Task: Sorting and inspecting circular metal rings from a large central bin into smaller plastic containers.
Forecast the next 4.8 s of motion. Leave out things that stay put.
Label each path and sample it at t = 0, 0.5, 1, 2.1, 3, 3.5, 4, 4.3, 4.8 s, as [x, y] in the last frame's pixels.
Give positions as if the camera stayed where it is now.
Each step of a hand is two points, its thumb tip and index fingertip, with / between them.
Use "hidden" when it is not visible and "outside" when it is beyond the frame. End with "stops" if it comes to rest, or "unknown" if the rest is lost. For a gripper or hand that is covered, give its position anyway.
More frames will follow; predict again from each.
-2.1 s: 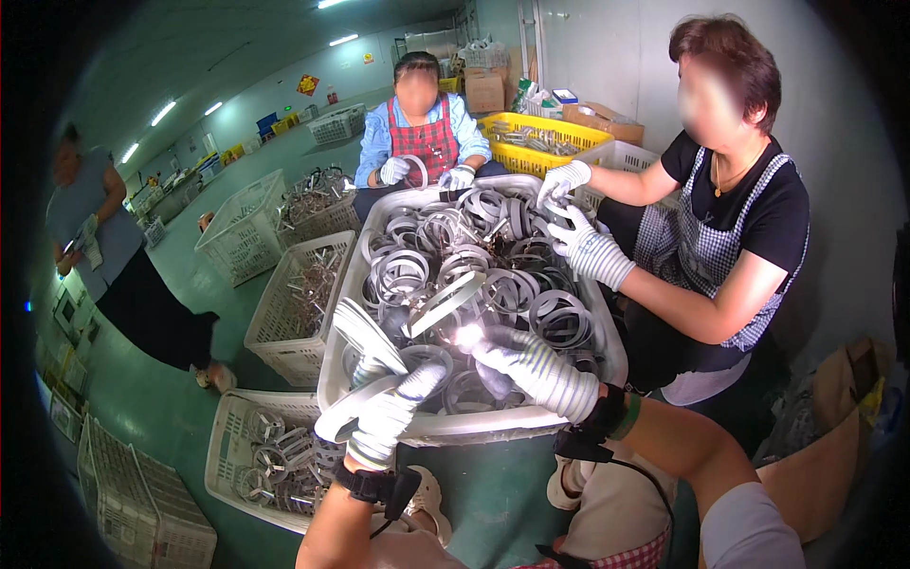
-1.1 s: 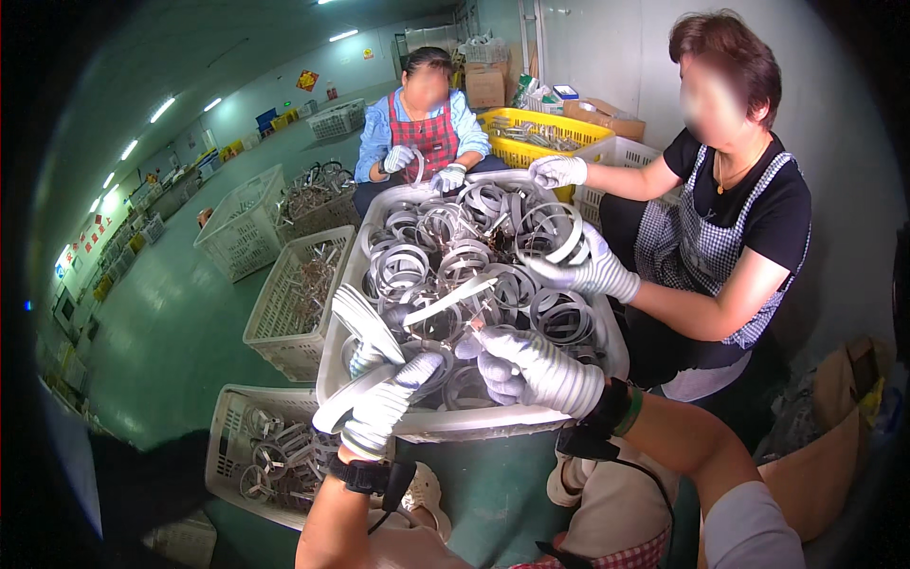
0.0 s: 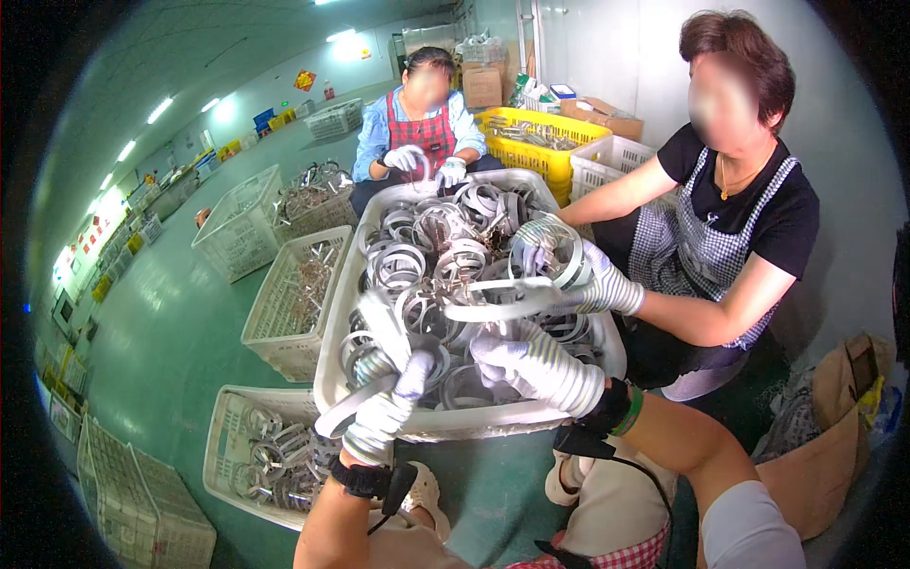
stack of metal rings: [370, 358] [410, 374] [322, 403] [323, 403] [327, 382] [348, 373] [345, 377] [336, 389] [325, 405]
wire rack with metal rings: [500, 302] [518, 322] [505, 327] [472, 322] [458, 300] [454, 303] [437, 316] [432, 318] [424, 342]
metal ring: hidden hidden hidden [417, 321] [436, 289] [431, 291] [419, 306] [409, 302] [402, 323]
left hand: [431, 363]/[428, 351] [456, 396]/[458, 376] [399, 364]/[401, 353] [396, 377]/[393, 350] [392, 346]/[379, 315] [411, 342]/[402, 318] [412, 349]/[400, 332] [401, 365]/[376, 322] [393, 384]/[379, 354]
right hand: [479, 344]/[462, 341] [490, 344]/[464, 327] [502, 338]/[485, 322] [513, 338]/[507, 315] [492, 314]/[485, 324] [481, 312]/[466, 333] [459, 335]/[454, 344] [466, 338]/[452, 357] [458, 357]/[444, 378]

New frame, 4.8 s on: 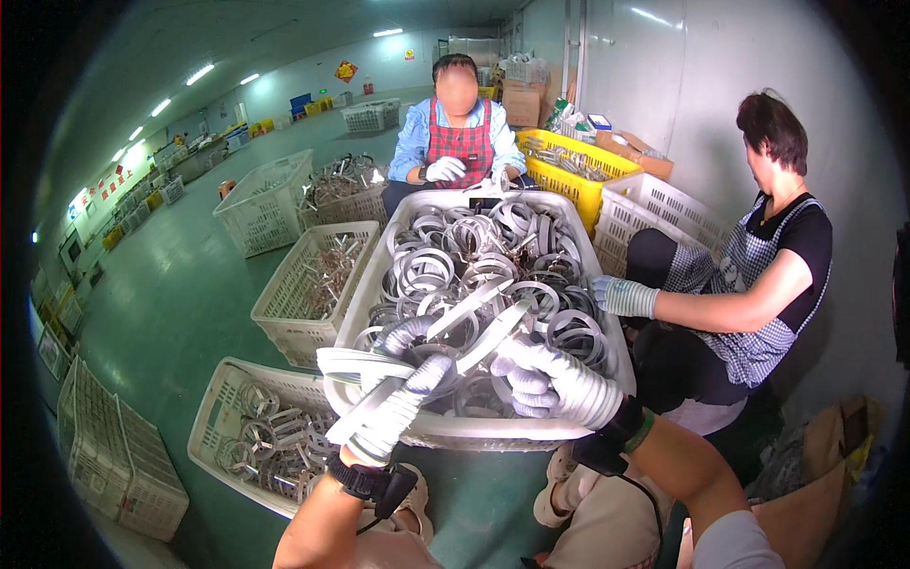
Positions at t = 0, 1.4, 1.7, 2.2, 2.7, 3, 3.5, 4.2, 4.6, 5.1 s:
stack of metal rings: [363, 384] [444, 368] [408, 368] [357, 349] [361, 355] [368, 368] [384, 372] [376, 376] [375, 375] [448, 399]
wire rack with metal rings: [486, 330] [557, 317] [541, 330] [552, 311] [517, 327] [520, 325] [526, 322] [522, 325] [519, 323] [544, 306]
metal ring: [466, 307] [559, 293] [551, 298] [536, 307] [498, 326] [505, 321] [512, 318] [507, 322] [509, 316] [544, 296]
metal ring: hidden hidden hidden [437, 277] [458, 311] [472, 309] [486, 309] [471, 309] [480, 299] [544, 262]
left hand: [445, 370]/[431, 337] [510, 397]/[509, 358] [487, 366]/[496, 341] [418, 313]/[421, 311] [434, 332]/[436, 332] [451, 351]/[448, 344] [473, 367]/[467, 338] [451, 357]/[440, 353] [465, 355]/[461, 333] [530, 402]/[528, 395]
right hand: [520, 350]/[501, 370] [521, 353]/[507, 330] [568, 317]/[553, 312] [567, 333]/[550, 309] [552, 354]/[542, 331] [562, 350]/[552, 326] [562, 353]/[551, 334] [566, 347]/[564, 354] [570, 345]/[553, 353] [539, 363]/[514, 353]

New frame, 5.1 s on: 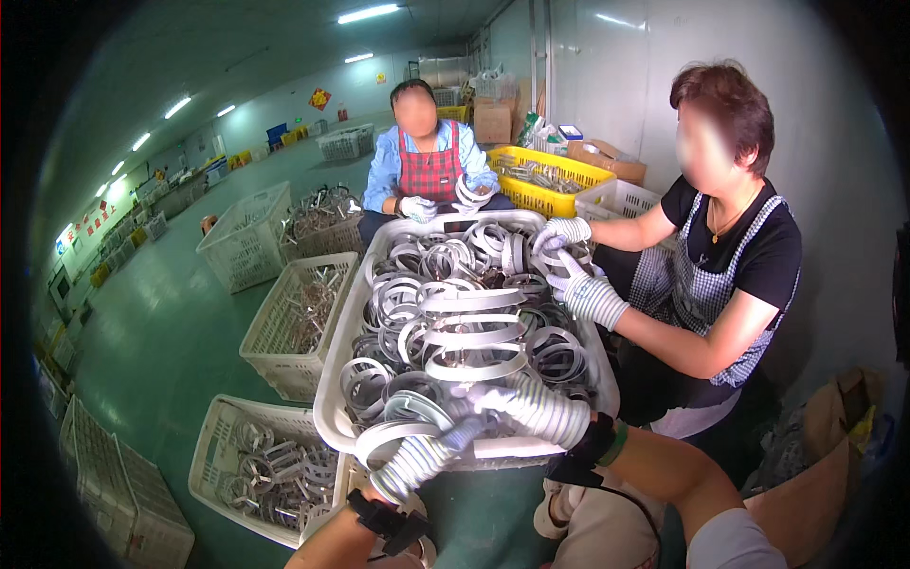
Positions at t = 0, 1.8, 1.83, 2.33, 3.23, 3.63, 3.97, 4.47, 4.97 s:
stack of metal rings: [401, 424] hidden hidden [247, 473] [170, 104] [381, 320] [382, 336] [416, 333] [378, 319]
left hand: [473, 424]/[473, 417] [209, 445]/[210, 441] [204, 436]/[205, 431] [289, 413]/[289, 400] [229, 93]/[246, 98] [414, 301]/[418, 299] [407, 330]/[410, 330] [430, 334]/[424, 332] [378, 315]/[380, 309]
right hand: [472, 390]/[452, 382] [372, 543]/[358, 531] [368, 548]/[355, 536] [285, 548]/[274, 538] [504, 365]/[497, 372] [553, 347]/[534, 350] [537, 353]/[522, 359] [534, 349]/[520, 342] [517, 347]/[502, 356]

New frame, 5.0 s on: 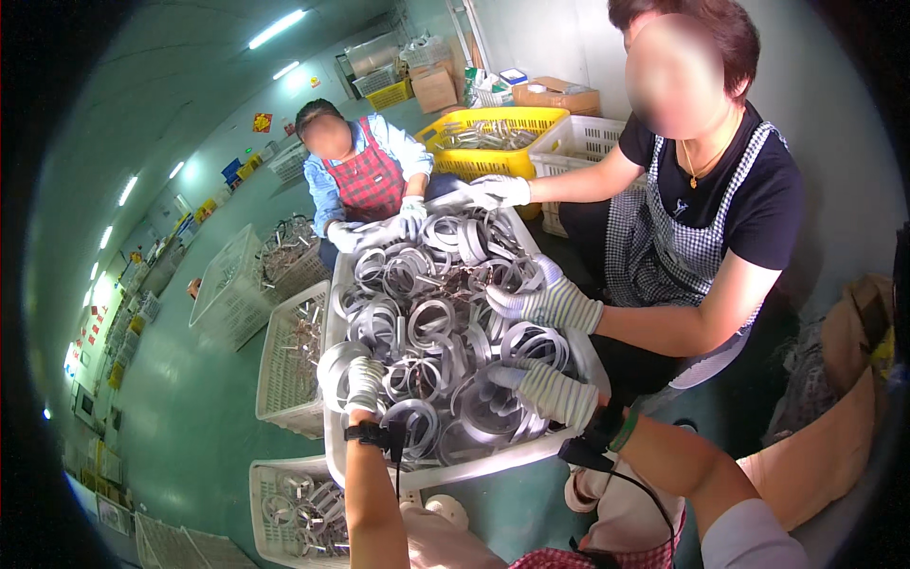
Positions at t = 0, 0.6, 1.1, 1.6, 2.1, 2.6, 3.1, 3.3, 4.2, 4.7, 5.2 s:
stack of metal rings: [341, 373] [358, 365] [328, 374] [309, 389] [362, 417] [340, 430] [314, 453] [322, 468] [369, 457] [391, 427] [369, 426]
three-pronged wire rack: hidden hidden hidden [489, 344] [442, 365] [420, 391] [417, 421] [426, 411] [453, 389] [464, 384] [470, 370]
left hand: [340, 368]/[339, 362] [371, 368]/[370, 364] [397, 341]/[395, 341] [348, 388]/[342, 390] [388, 433]/[388, 423] [380, 437]/[372, 433] [374, 447]/[372, 439] [401, 429]/[394, 424] [428, 446]/[433, 437] [452, 434]/[451, 418] [420, 423]/[424, 422]
right hand: [472, 382]/[460, 392] [451, 378]/[449, 365] [475, 346]/[474, 343] [508, 327]/[495, 327] [481, 377]/[471, 375] [452, 393]/[432, 390] [448, 424]/[435, 410] [460, 429]/[441, 420] [465, 394]/[452, 398] [446, 427]/[446, 423] [471, 392]/[466, 371]

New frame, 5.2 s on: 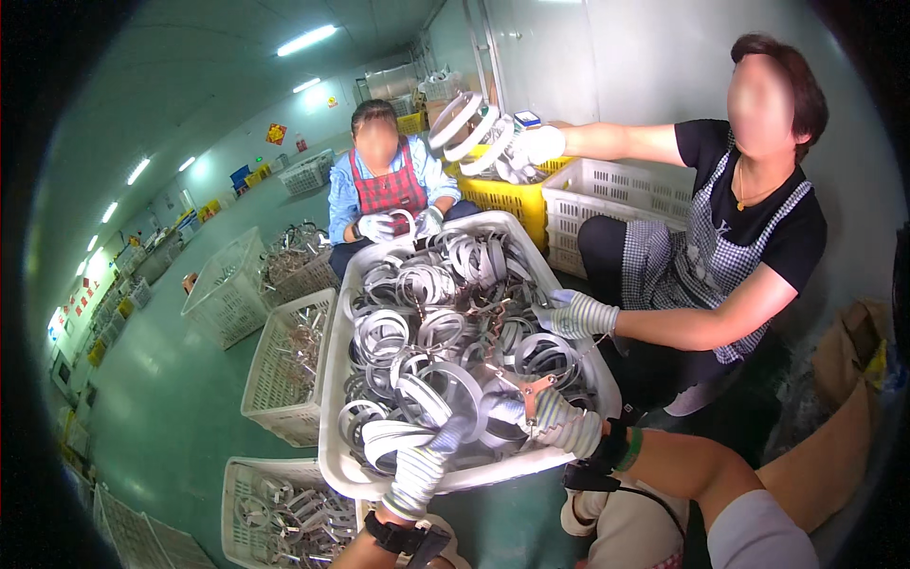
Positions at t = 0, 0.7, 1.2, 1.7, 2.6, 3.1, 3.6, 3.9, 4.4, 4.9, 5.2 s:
stack of metal rings: [401, 424] [258, 427] [90, 437] [127, 437] [304, 411] [362, 447] [147, 416] [371, 445] [343, 450] [339, 465] [343, 468]
three-pronged wire rack: [512, 377] [506, 362] [504, 371] [433, 358] [454, 368] [450, 390] [471, 376] [473, 367] [461, 372] [440, 425] [445, 432]
metal ring: hidden hidden hidden hidden hidden hidden hidden [437, 403] [413, 392] [407, 410] [420, 422]
left hand: [459, 425]/[463, 425] [283, 379]/[278, 385] [99, 385]/[95, 377] [269, 375]/[278, 356] [419, 412]/[422, 419] [402, 419]/[394, 406] [168, 412]/[171, 406] [422, 444]/[419, 428] [399, 433]/[400, 430] [357, 434]/[366, 448] [385, 451]/[393, 457]
right hand: [511, 400]/[509, 377] [508, 363]/[508, 349] [499, 378]/[499, 373] [439, 376]/[435, 369] [454, 374]/[452, 370] [449, 405]/[432, 397] [474, 403]/[464, 395] [470, 393]/[459, 381] [482, 398]/[479, 396] [491, 433]/[485, 410] [499, 441]/[494, 421]

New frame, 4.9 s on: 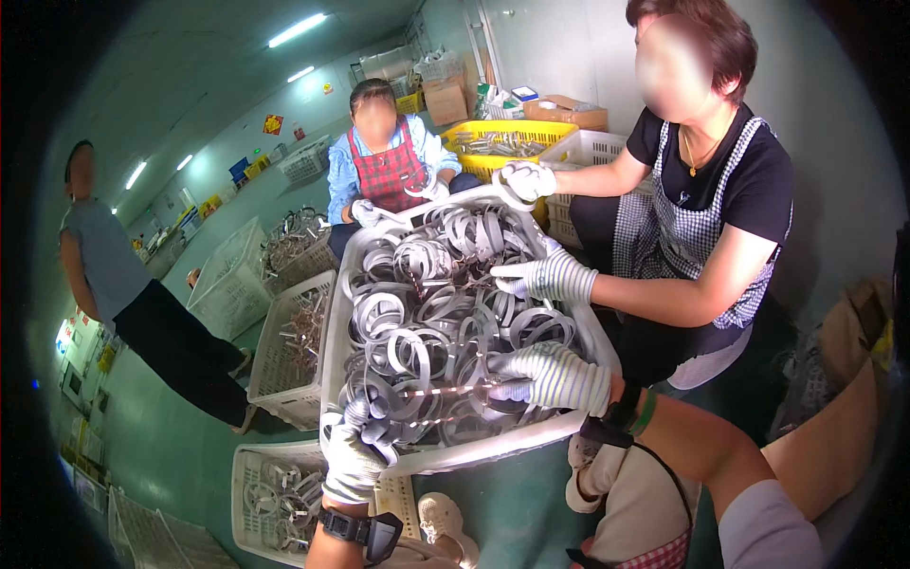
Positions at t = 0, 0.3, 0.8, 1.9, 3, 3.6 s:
stack of metal rings: [338, 432] [342, 433] [335, 435] [370, 438] [340, 437] [340, 436]
three-pronged wire rack: [444, 387] [449, 394] [444, 398] [463, 372] [452, 370] [447, 378]
left hand: [358, 399]/[367, 414] [386, 413]/[395, 422] [387, 424]/[388, 403] [445, 443]/[427, 405] [426, 435]/[402, 392] [415, 427]/[376, 378]
right hand: [497, 395]/[491, 373] [505, 404]/[501, 385] [498, 405]/[495, 388] [480, 388]/[475, 385] [470, 399]/[458, 436] [456, 407]/[451, 430]

